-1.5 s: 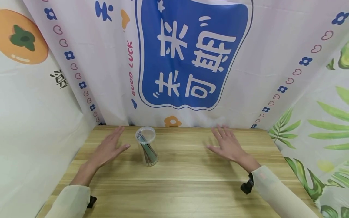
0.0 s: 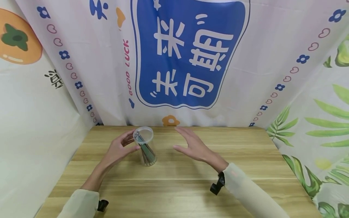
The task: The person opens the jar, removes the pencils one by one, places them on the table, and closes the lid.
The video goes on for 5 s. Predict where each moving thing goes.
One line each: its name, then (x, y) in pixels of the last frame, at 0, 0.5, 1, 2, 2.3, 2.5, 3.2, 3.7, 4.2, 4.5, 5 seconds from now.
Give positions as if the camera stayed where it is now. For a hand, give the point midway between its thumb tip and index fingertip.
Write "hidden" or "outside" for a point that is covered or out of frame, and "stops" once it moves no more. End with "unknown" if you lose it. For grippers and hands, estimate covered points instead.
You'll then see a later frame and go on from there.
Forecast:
right hand: (169, 137) (157, 134) (149, 134) (142, 135) stops

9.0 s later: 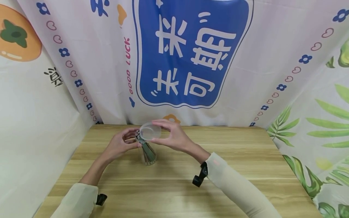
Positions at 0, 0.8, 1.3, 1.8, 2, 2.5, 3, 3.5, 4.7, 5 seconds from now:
round clear plastic lid: (151, 131) (165, 151) (162, 165) (160, 173) (159, 174) stops
right hand: (147, 132) (161, 152) (160, 166) (157, 173) (156, 174) (154, 175) (154, 176) (154, 175) (156, 150) (153, 144)

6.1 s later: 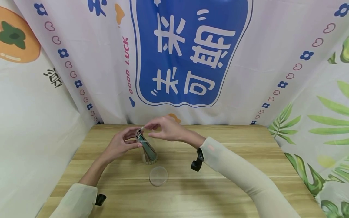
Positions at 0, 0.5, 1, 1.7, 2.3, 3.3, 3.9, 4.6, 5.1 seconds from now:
dark pencil with eraser: hidden hidden hidden hidden hidden (144, 136) (147, 138) (150, 135) (152, 128)
right hand: (142, 132) (139, 131) (137, 134) (137, 135) (137, 136) (138, 131) (141, 129) (146, 124) (151, 115)

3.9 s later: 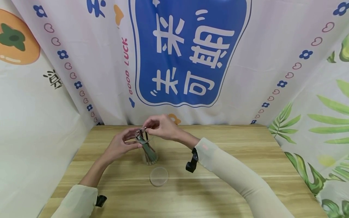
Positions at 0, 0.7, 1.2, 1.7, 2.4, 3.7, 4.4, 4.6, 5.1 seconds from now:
dark pencil with eraser: (147, 138) (150, 136) (152, 128) (159, 116) (171, 114) (186, 147) (185, 160) (184, 162) (184, 164)
right hand: (141, 129) (146, 124) (150, 115) (159, 102) (171, 97) (181, 126) (179, 139) (179, 141) (180, 144)

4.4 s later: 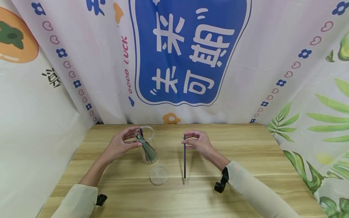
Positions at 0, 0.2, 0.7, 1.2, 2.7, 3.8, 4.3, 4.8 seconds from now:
dark pencil with eraser: (185, 159) (184, 161) (184, 163) (184, 165) (182, 168) stops
right hand: (179, 138) (179, 140) (180, 143) (179, 146) (175, 150) (174, 143) (166, 137) (161, 132)

